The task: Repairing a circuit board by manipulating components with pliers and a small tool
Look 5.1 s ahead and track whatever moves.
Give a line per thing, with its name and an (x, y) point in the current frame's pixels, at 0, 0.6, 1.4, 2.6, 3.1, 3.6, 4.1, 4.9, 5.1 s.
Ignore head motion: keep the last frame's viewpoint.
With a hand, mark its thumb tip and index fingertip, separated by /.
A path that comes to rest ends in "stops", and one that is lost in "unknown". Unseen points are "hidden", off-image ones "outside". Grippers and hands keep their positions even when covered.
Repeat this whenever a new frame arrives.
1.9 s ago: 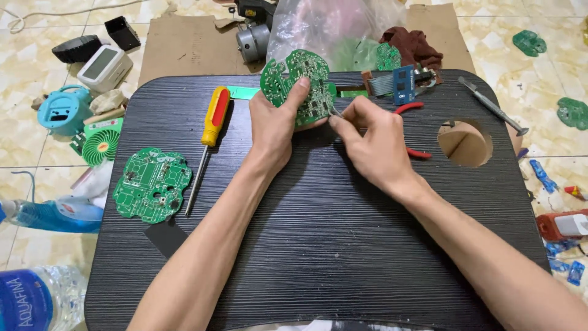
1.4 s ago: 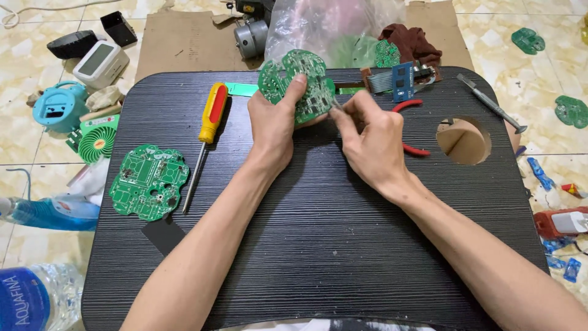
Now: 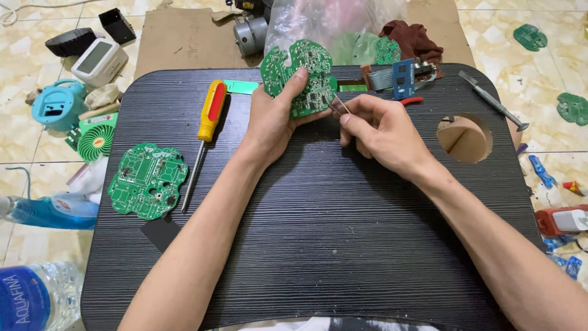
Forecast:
right hand: (343, 119)/(332, 115) (349, 119)/(343, 117) (350, 119)/(344, 119) (339, 114)/(340, 118) (340, 111)/(340, 114) (341, 115)/(339, 118) (343, 116)/(339, 120) stops

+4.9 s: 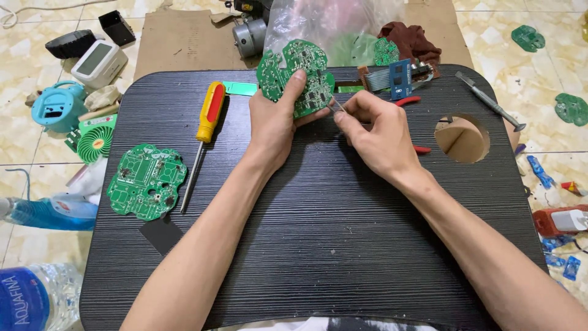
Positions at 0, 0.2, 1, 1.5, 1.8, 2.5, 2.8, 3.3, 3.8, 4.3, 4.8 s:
green notched circuit board: (295, 77) (296, 77) (296, 78) (296, 79) (308, 89) (309, 82) (301, 81) (300, 77) (302, 81) (305, 84) (298, 83)
metal tweezers: (338, 107) (339, 107) (338, 107) (338, 98) (350, 88) (351, 86) (343, 92) (335, 111) (335, 114) (335, 119) (331, 115)
left hand: (303, 70)/(301, 77) (305, 69)/(303, 76) (309, 72)/(305, 77) (306, 68)/(301, 74) (324, 77)/(315, 79) (318, 75)/(329, 91) (309, 71)/(315, 86) (304, 72)/(311, 84) (307, 76)/(312, 91) (310, 81)/(316, 99) (296, 78)/(299, 92)
right hand: (339, 116)/(337, 119) (342, 114)/(341, 119) (336, 115)/(338, 120) (341, 104)/(342, 110) (337, 95)/(338, 98) (340, 93)/(339, 94) (345, 103)/(336, 103) (335, 117)/(331, 119) (334, 120)/(332, 123) (334, 125)/(335, 129) (324, 118)/(330, 127)

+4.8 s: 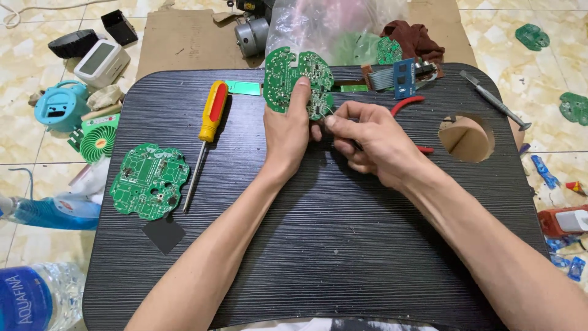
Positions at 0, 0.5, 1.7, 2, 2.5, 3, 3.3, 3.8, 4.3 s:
green notched circuit board: (299, 83) (296, 82) (299, 79) (294, 81) (300, 79) (303, 79) (305, 79) stops
metal tweezers: (331, 114) (326, 114) (329, 112) (328, 109) (330, 108) (337, 105) (339, 103) (348, 113) (349, 115)
left hand: (296, 77)/(299, 91) (298, 78)/(303, 91) (302, 76)/(312, 95) (299, 78)/(309, 98) (308, 75)/(313, 93) (316, 73)/(316, 86) (316, 78)/(318, 92) (316, 72)/(318, 87) (322, 73)/(323, 91)
right hand: (324, 117)/(330, 127) (322, 121)/(322, 129) (324, 119)/(330, 127) (320, 115)/(322, 124) (330, 109)/(327, 119) (332, 107)/(330, 114) (335, 105)/(332, 111) (337, 115)/(335, 111) (337, 113)/(335, 112)

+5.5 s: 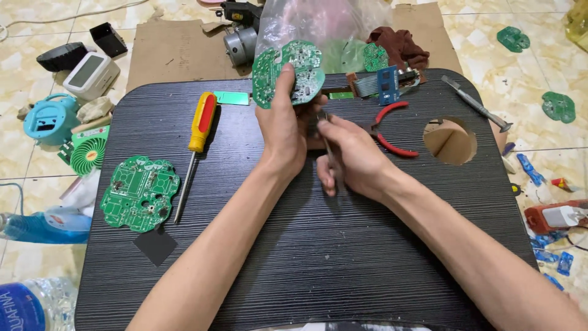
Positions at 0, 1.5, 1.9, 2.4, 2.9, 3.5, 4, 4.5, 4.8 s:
green notched circuit board: (288, 75) (290, 85) (291, 85) (291, 87) (286, 88) (295, 87) (293, 88) (293, 87) (289, 87)
metal tweezers: (330, 152) (326, 120) (322, 120) (322, 123) (319, 123) (323, 125) (318, 125) stops
left hand: (291, 68)/(301, 83) (293, 78)/(302, 94) (293, 77)/(300, 95) (293, 81)/(301, 98) (288, 79)/(295, 97) (298, 84)/(306, 108) (295, 84)/(302, 106) (299, 87)/(306, 111) (291, 86)/(299, 108)

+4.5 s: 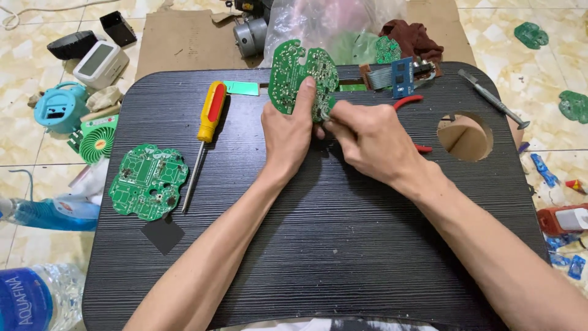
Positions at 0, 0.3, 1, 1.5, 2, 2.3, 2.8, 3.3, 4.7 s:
metal tweezers: (326, 118) (324, 115) (330, 111) (333, 109) (339, 118) (337, 115) (333, 113) (328, 114) (327, 111)
left hand: (309, 79)/(316, 104) (301, 78)/(309, 101) (300, 69)/(305, 90) (307, 68)/(310, 88) (305, 67)/(315, 91) (307, 71)/(314, 93) (307, 76)/(310, 96) (304, 82)/(311, 103) (300, 78)/(308, 107)

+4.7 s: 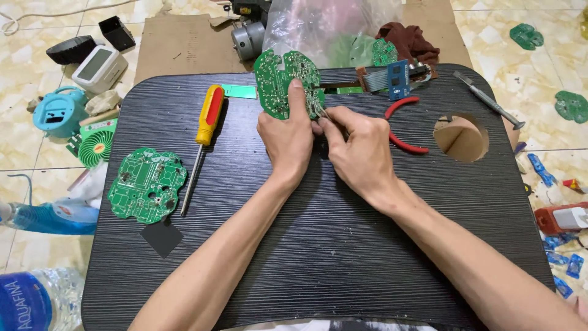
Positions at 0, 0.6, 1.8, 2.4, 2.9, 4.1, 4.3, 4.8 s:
green notched circuit board: (289, 85) (292, 81) (297, 83) (293, 84) (299, 78) (302, 83) (301, 83) (296, 84)
left hand: (296, 82)/(305, 110) (299, 79)/(313, 107) (303, 85)/(309, 108) (297, 76)/(305, 102) (307, 75)/(315, 102) (309, 82)/(315, 107) (307, 83)/(314, 108) (303, 84)/(304, 106)
right hand: (324, 121)/(317, 122) (325, 120)/(318, 123) (329, 120)/(324, 130) (326, 119)/(319, 123) (332, 121)/(324, 121) (331, 126)/(332, 124) (332, 119)/(332, 120) (324, 121)/(325, 129)

